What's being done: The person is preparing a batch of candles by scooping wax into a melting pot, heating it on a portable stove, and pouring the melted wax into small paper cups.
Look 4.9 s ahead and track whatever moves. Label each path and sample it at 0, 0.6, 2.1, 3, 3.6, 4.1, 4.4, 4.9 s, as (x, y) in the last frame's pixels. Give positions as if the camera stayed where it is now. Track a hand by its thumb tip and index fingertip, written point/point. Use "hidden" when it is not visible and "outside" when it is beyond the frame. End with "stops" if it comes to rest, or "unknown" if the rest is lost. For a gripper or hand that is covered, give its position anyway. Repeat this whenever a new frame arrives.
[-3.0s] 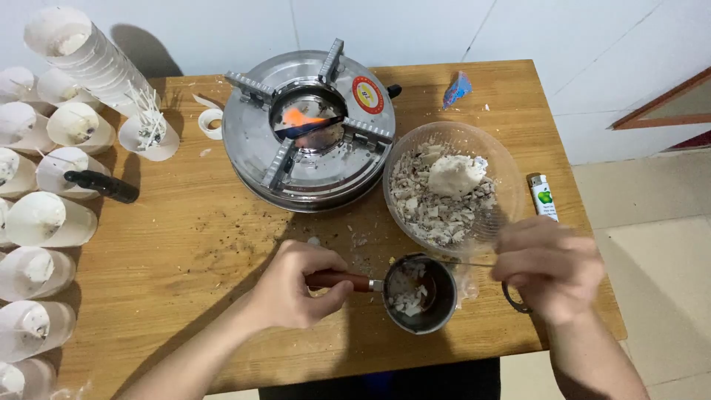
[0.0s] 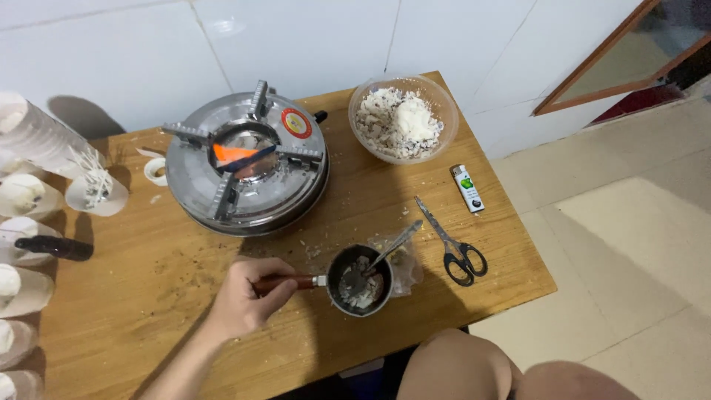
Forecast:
small metal melting pot with wooden handle: (359, 280) (349, 261) (139, 287) (142, 288) (147, 288) (149, 288) (145, 291) (152, 297)
small dark glass bottle: (67, 249) (67, 249) (28, 270) (125, 222) (46, 263) (46, 263) (46, 263) (100, 234)
black dropper cap: (32, 243) (32, 243) (26, 247) (91, 227) (130, 214) (132, 194) (130, 162) (131, 172)
left hand: (295, 282)/(302, 292) (281, 274)/(282, 290) (131, 342)/(128, 345) (137, 342)/(136, 341) (143, 338)/(140, 341) (145, 339)/(141, 345) (140, 345)/(137, 344) (143, 355)/(137, 351)
right hand: (682, 397)/(669, 393) (411, 194)/(407, 174) (9, 261)/(7, 256) (133, 186)/(125, 191) (118, 240)/(121, 229) (105, 192)/(109, 193) (122, 158)/(127, 163) (76, 208)/(87, 188)

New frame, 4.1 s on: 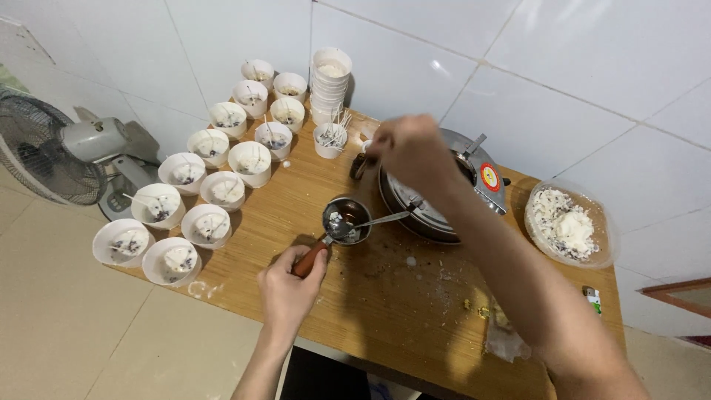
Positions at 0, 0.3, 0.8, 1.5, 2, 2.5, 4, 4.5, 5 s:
small metal melting pot with wooden handle: (345, 221) (345, 222) (348, 229) (335, 266) (335, 267) (337, 267) (368, 273) (401, 278) (441, 223)
black dropper cap: (370, 156) (375, 135) (372, 141) (368, 150) stops
paper cup of candle wicks: (330, 139) (330, 139) (330, 139) (322, 130) (325, 149) (321, 153) (588, 233) (582, 291) (588, 291)
left hand: (324, 253)/(314, 255) (322, 254)/(315, 252) (321, 263)/(313, 257) (307, 304)/(296, 302) (306, 304)/(297, 303) (308, 305)/(298, 303) (336, 306)/(327, 301) (368, 310)/(359, 301) (405, 256)/(399, 247)
right hand: (373, 147)/(373, 148) (387, 132)/(383, 136) (334, 143)/(351, 136) (318, 151)/(319, 124) (324, 144)/(326, 122) (315, 170)/(314, 116) (584, 246)/(589, 184) (566, 300)/(606, 254) (516, 285)/(515, 228)

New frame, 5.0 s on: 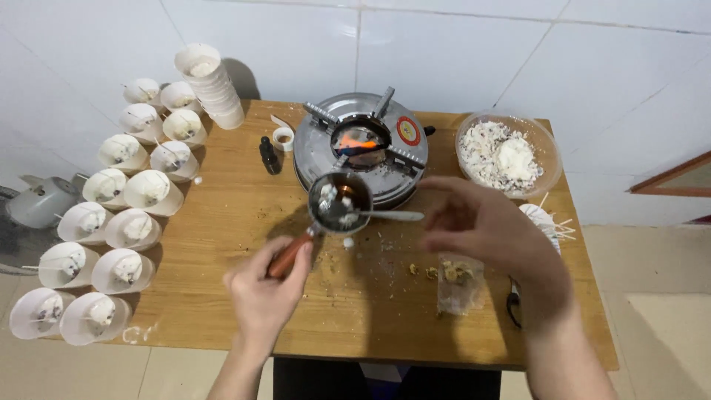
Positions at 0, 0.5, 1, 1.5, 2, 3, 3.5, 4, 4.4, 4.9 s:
small metal melting pot with wooden handle: (339, 202) (386, 103) (362, 74) (368, 99) (364, 97) (365, 95) (363, 94) stops
metal spoon: (381, 214) (405, 98) (390, 90) (402, 95) (382, 96) (397, 85) (395, 89) (396, 101) (396, 81) (382, 84)
left hand: (307, 248)/(301, 240) (353, 136)/(336, 141) (311, 96)/(298, 98) (319, 110)/(311, 109) (318, 108)/(308, 107) (313, 106)/(306, 107) (312, 104)/(305, 105) stops
right hand: (424, 247)/(419, 185) (434, 84)/(426, 82) (423, 92)/(409, 89) (426, 88)/(415, 94) (407, 89)/(396, 101) (427, 81)/(413, 87) (424, 83)/(409, 85) (425, 94)/(415, 103) (424, 83)/(412, 88) (408, 88)/(396, 91)

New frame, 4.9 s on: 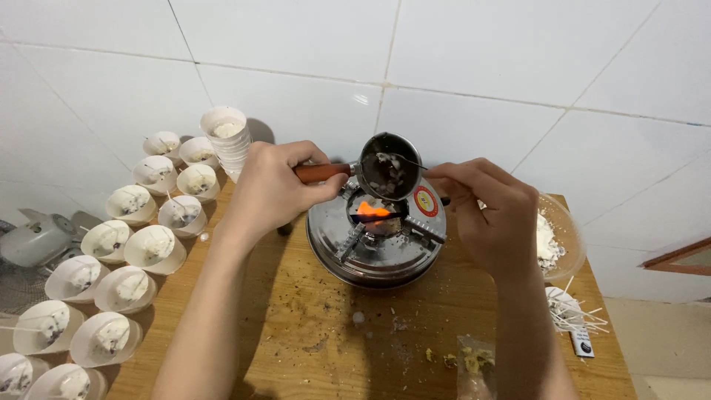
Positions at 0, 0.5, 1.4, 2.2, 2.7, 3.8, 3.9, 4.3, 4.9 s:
small metal melting pot with wooden handle: (389, 167) (384, 159) (377, 160) (379, 164) (378, 162) (376, 165) (371, 163) (375, 167) (380, 164)
metal spoon: (418, 166) (409, 180) (401, 171) (411, 190) (418, 182) (415, 175) (404, 191) (413, 171) (419, 166)
left hand: (337, 174)/(329, 175) (341, 171)/(325, 173) (335, 171)/(318, 177) stops
right hand: (445, 172)/(432, 173) (441, 172)/(425, 185) (443, 168)/(425, 180) (439, 182)/(427, 198) (452, 175)/(437, 191) (439, 178)/(429, 190) (427, 187)/(417, 199) (467, 164)/(449, 169) (464, 167)/(441, 175)

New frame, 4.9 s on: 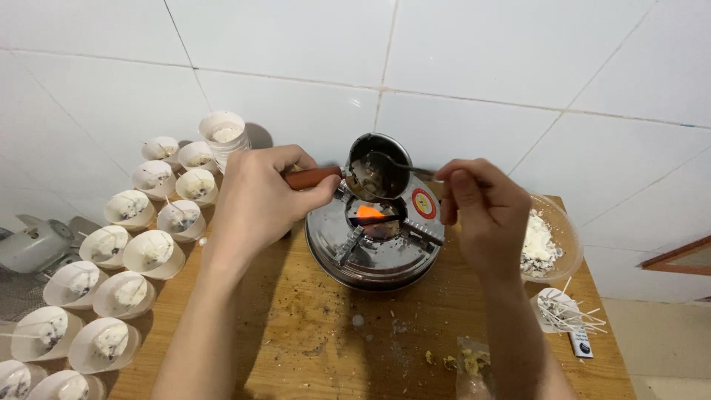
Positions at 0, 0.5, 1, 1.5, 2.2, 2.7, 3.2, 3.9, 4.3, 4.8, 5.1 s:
metal spoon: (416, 170) (431, 178) (418, 185) (411, 180) (404, 178) (424, 178) (434, 175) (430, 188) (431, 176) (422, 176) (420, 175)
left hand: (329, 180)/(315, 184) (329, 182)/(317, 184) (332, 181)/(319, 183) (335, 181)/(322, 184) (335, 181)/(324, 180) (333, 178)/(321, 176) (334, 179)/(325, 178) (339, 183)/(329, 180) (341, 184)/(332, 179) (341, 185)/(324, 188) (339, 180)/(323, 186)
right hand: (460, 171)/(438, 178) (476, 175)/(448, 186) (452, 180)/(432, 193) (439, 175)/(422, 186) (433, 181)/(418, 190) (451, 175)/(441, 181) (453, 180)/(448, 185) (457, 176)/(444, 189) (461, 176)/(444, 180) (462, 160)/(441, 179) (457, 160)/(440, 170)

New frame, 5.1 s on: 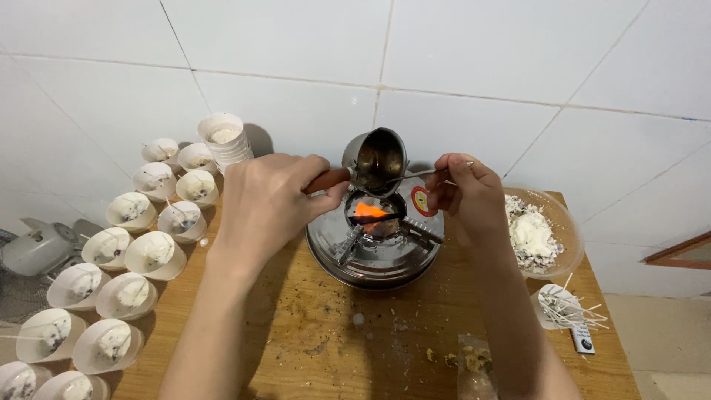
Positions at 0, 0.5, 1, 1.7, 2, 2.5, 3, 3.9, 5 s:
metal spoon: (419, 173) (429, 161) (419, 177) (431, 166) (423, 163) (417, 176) (433, 159) (425, 160) (424, 162)
right hand: (456, 157)/(439, 168) (485, 149)/(456, 158) (459, 161)/(439, 178) (480, 150)/(456, 160) (466, 159)/(443, 168) (458, 164)/(442, 168) (491, 150)/(462, 158) (478, 153)/(458, 158) (472, 154)/(452, 157)

